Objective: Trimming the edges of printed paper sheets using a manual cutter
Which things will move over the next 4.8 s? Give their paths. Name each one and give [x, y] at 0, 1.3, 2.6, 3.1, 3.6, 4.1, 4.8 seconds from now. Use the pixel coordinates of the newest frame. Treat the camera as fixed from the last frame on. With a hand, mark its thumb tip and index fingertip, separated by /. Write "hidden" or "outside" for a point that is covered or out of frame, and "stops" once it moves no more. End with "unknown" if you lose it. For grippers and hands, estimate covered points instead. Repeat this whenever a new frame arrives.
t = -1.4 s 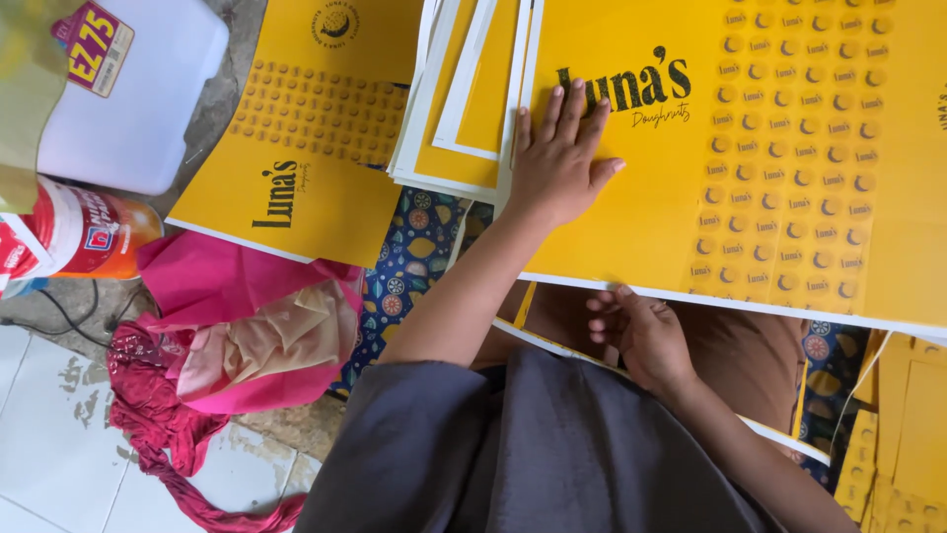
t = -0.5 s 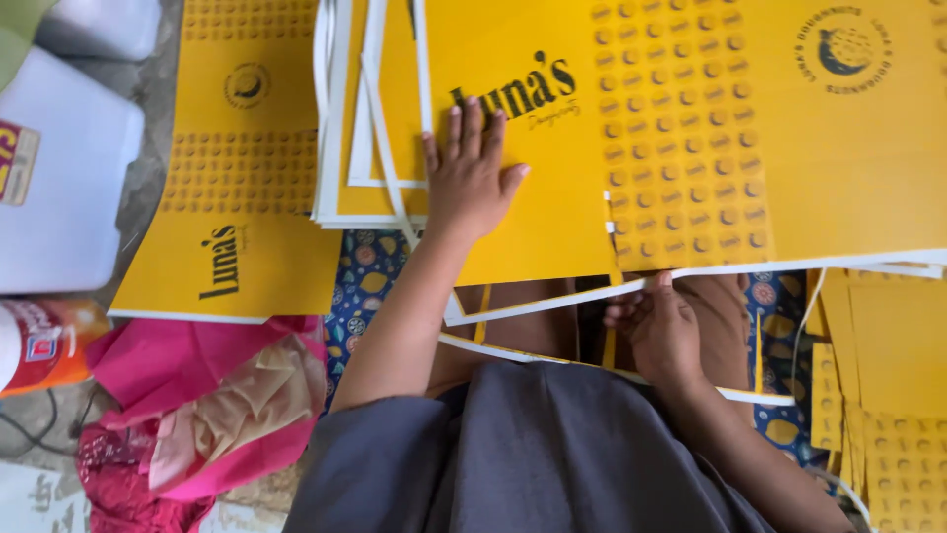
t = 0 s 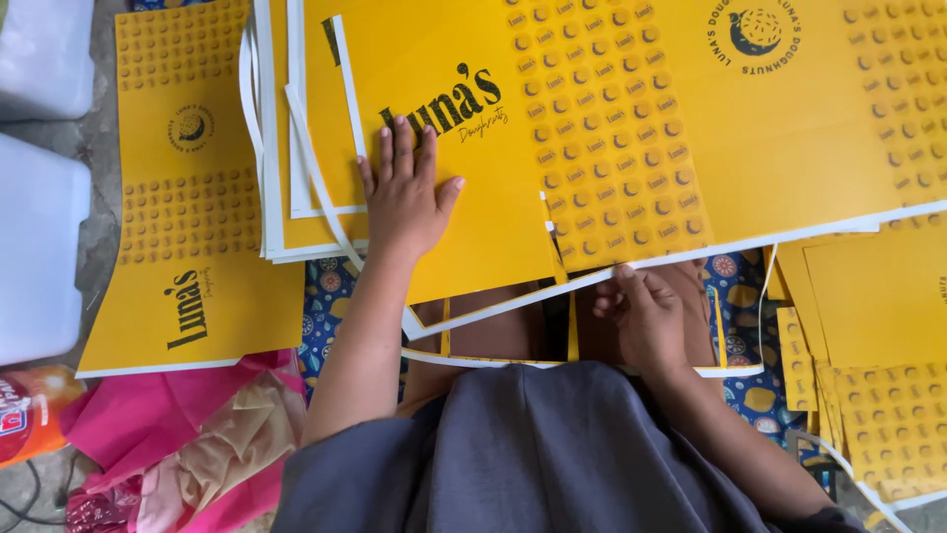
yellow Luna's printed box sheet: [681, 81] [669, 120] [643, 157] [611, 143] [580, 125] [543, 116] [538, 120]
long white paper edge strip: [695, 253] [697, 303] [629, 329] [598, 358] [572, 313] [558, 316] [574, 368]
left hand: [461, 176]/[429, 129] [597, 140]/[563, 78] [570, 161]/[549, 101] [524, 153]/[521, 87] [514, 120]/[536, 80] [641, 167]/[618, 105] [636, 178]/[614, 115]
right hand: [624, 267]/[617, 282] [626, 309]/[616, 326] [804, 349]/[764, 390] [782, 381]/[746, 373] [817, 363]/[802, 363] [725, 371]/[717, 394] [760, 313]/[741, 322]

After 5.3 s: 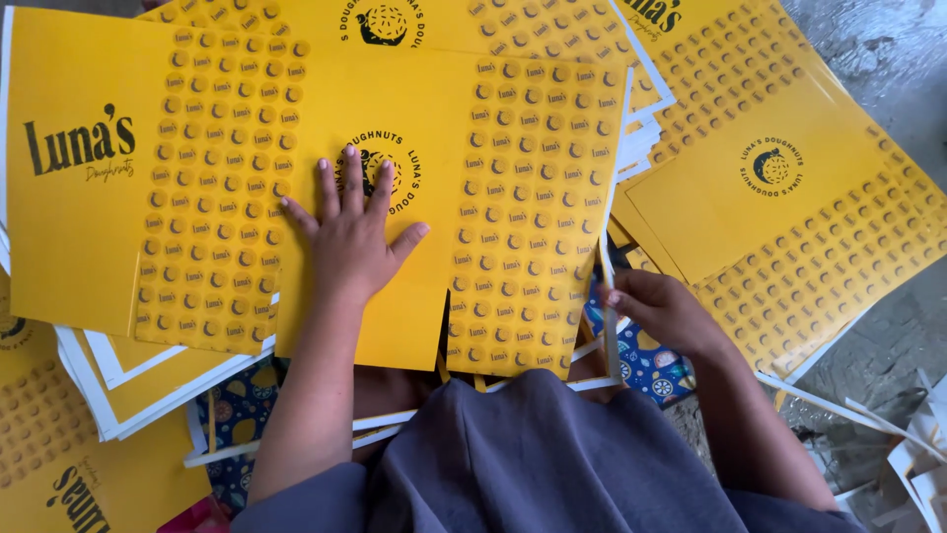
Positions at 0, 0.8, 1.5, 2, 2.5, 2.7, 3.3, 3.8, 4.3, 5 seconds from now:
yellow Luna's printed box sheet: [303, 200] [309, 206] [309, 205] [310, 208] [313, 213] [309, 205] [306, 190] [566, 129] [758, 129] [745, 127]
long white paper edge strip: [488, 395] [576, 388] [580, 385] [581, 384] [583, 387] [592, 381] [550, 356] stops
left hand: [422, 222]/[386, 165] [428, 228]/[392, 168] [427, 231]/[393, 170] [428, 233]/[392, 171] [428, 235]/[393, 177] [424, 212]/[381, 156] [436, 160]/[382, 123] [605, 247]/[622, 197] [597, 287]/[617, 257] [560, 294]/[572, 265]
right hand: [606, 292]/[602, 302] [629, 248]/[630, 261] [635, 169]/[636, 176] [630, 132]/[636, 132] [691, 155]/[692, 135] [709, 154]/[718, 137] [643, 246]/[609, 258] [766, 281]/[765, 289] [824, 321]/[811, 329] [811, 315]/[880, 342]

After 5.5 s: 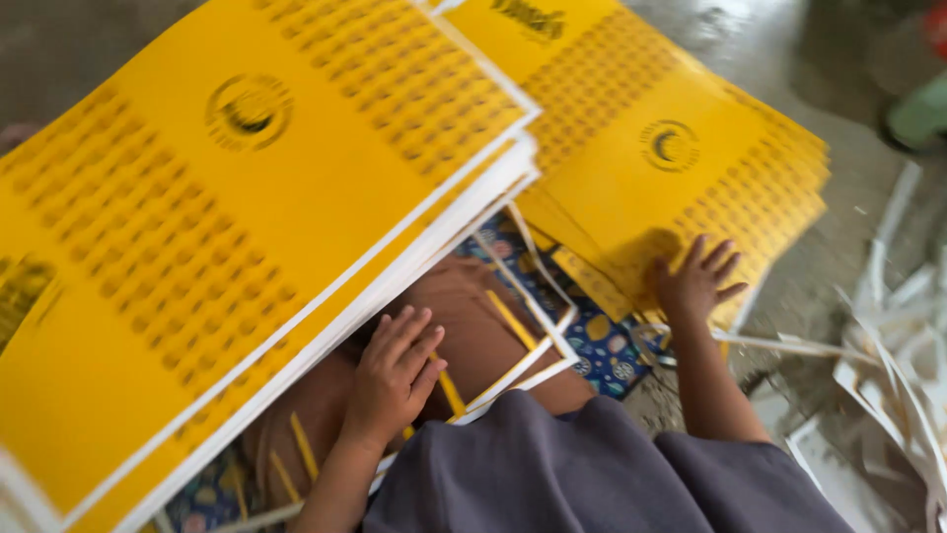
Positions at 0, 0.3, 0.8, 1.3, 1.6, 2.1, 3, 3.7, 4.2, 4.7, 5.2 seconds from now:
yellow Luna's printed box sheet: [200, 170] [200, 170] [200, 170] [200, 170] [200, 170] [200, 170] [208, 188] [245, 202] [291, 208] [304, 198] [301, 193]
long white paper edge strip: [511, 378] [515, 377] [420, 382] [425, 379] [414, 389] [397, 449] outside stops
long white paper edge strip: [326, 293] [326, 293] [326, 293] [326, 293] [326, 293] [326, 293] [331, 311] [373, 347] [411, 381] [418, 331] [416, 322]
white paper strip with yellow slivers: [533, 381] [533, 381] [533, 381] [533, 381] [487, 392] [446, 440] outside stops
left hand: [447, 361]/[445, 330] [356, 437]/[352, 417] outside/[258, 498] [281, 515]/[245, 481] outside/[264, 502] outside [177, 500]/[111, 506] outside outside [2, 501]/outside [8, 496]/[38, 496]
right hand: [659, 260]/[704, 237] [546, 310]/[549, 304] [553, 242]/[557, 226] [603, 262]/[603, 249] [550, 338]/[538, 312] [524, 332]/[510, 305] [302, 374]/[256, 350] [296, 318]/[280, 301] [244, 409]/[197, 372] [233, 417]/[193, 380] [225, 417]/[192, 376]

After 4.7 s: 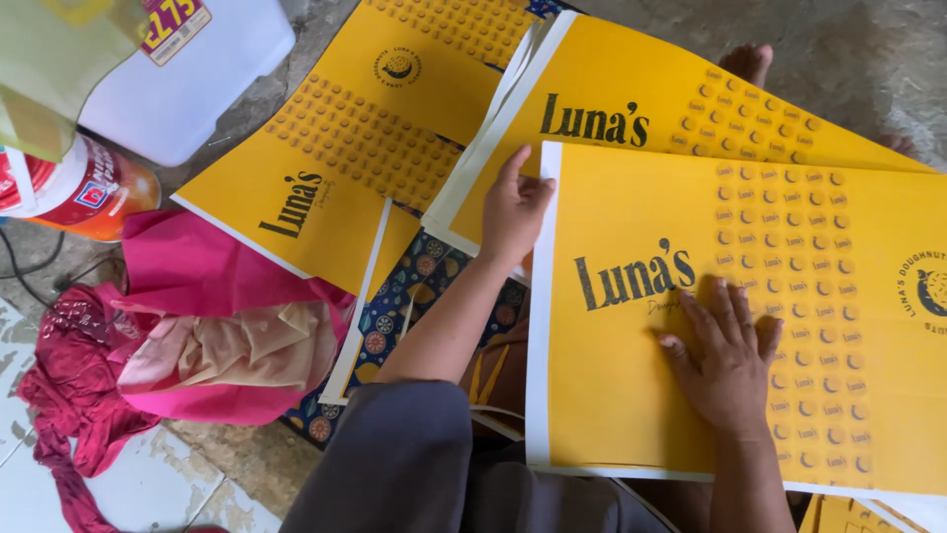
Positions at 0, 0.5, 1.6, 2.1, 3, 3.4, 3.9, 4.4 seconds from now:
yellow Luna's printed box sheet: [858, 326] [861, 320] [875, 341] [874, 346] [878, 346] [876, 351] [881, 351] [897, 365]
long white paper edge strip: [792, 487] [799, 484] [802, 496] [810, 495] [807, 494] [801, 492] [804, 491] [815, 501]
left hand: [551, 183]/[525, 147] [539, 178]/[538, 195] [556, 303]/[539, 279] [539, 305]/[549, 288] [561, 270]/[572, 248] [534, 291]/[516, 261] [530, 363]/[534, 331] [602, 320]/[612, 297]
right hand: [663, 338]/[682, 293] [662, 332]/[682, 288] [681, 303]/[702, 274] [688, 302]/[710, 273] [690, 302]/[713, 270] [696, 291]/[717, 264] [704, 280]/[728, 255] [599, 458]/[568, 445]

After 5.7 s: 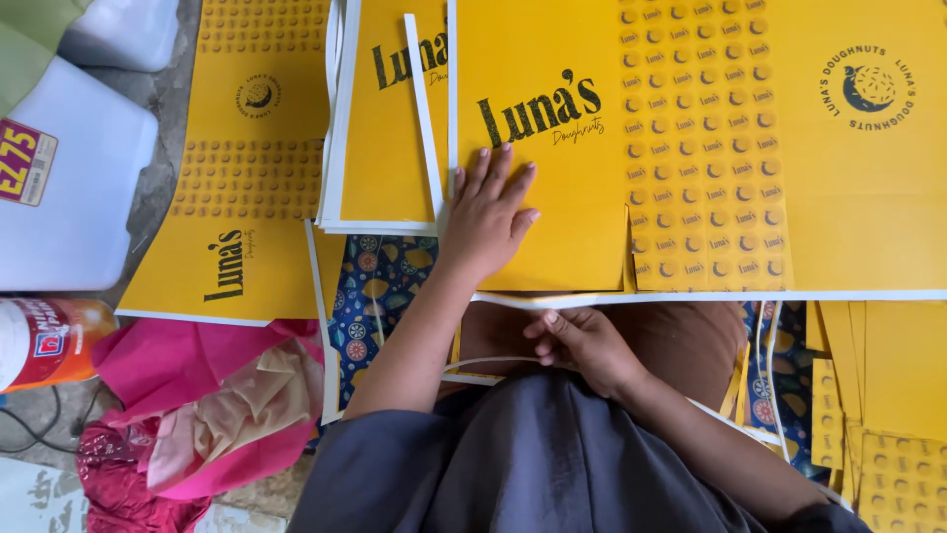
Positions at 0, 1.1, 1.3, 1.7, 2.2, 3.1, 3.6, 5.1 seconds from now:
yellow Luna's printed box sheet: [784, 133] [768, 138] [771, 138] [778, 147] [779, 141] [756, 171] [731, 179] [608, 169]
long white paper edge strip: [769, 296] [753, 295] [754, 304] [769, 303] [771, 305] [736, 337] [715, 346] [619, 356]
left hand: [537, 210]/[532, 167] [530, 221]/[534, 178] [527, 223]/[534, 178] [520, 222]/[526, 179] [522, 218]/[519, 178] [491, 231]/[492, 188] [469, 236]/[469, 192] [695, 281]/[695, 220]
right hand: [543, 310]/[529, 327] [461, 305]/[459, 320] [455, 319]/[455, 332] [583, 288]/[557, 312] [632, 313]/[631, 330] [690, 334]/[681, 349] [709, 344]/[702, 361] [724, 376]/[714, 382]

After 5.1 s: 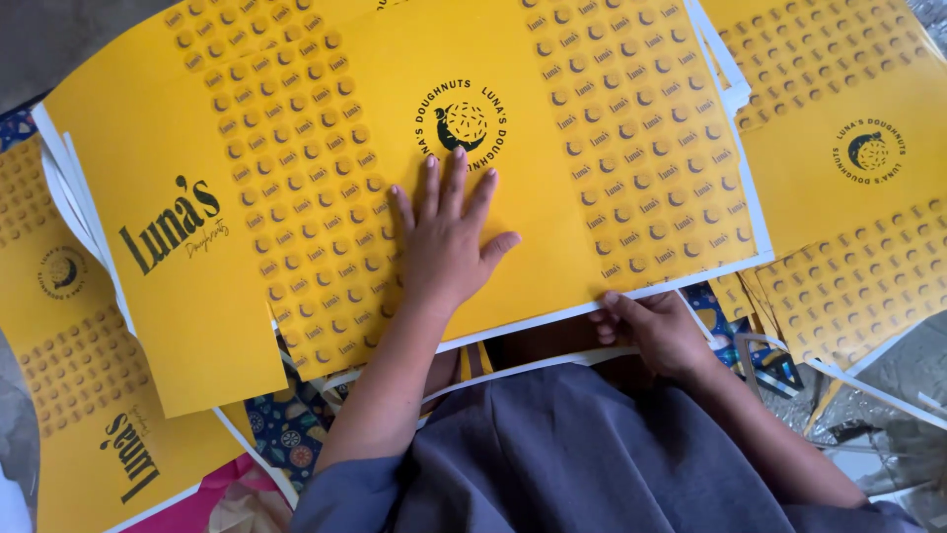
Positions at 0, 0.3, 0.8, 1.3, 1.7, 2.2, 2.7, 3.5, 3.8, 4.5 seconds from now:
long white paper edge strip: [511, 327] [541, 347] [549, 347] [549, 330] [561, 360] [562, 358] [628, 373] [653, 378] [651, 376] [534, 361]
left hand: [519, 234]/[491, 174] [518, 233]/[490, 174] [502, 243]/[481, 184] [495, 255]/[478, 196] [486, 267]/[476, 208] [482, 269]/[479, 216] [482, 268]/[479, 221] stops
right hand: [605, 295]/[602, 303] [608, 315]/[606, 321] [719, 260]/[707, 285] [722, 293]/[705, 307] [717, 298]/[705, 319] [705, 270]/[694, 277] [707, 263]/[693, 267] [719, 254]/[712, 252] [714, 194]/[708, 192] [717, 194]/[715, 197]

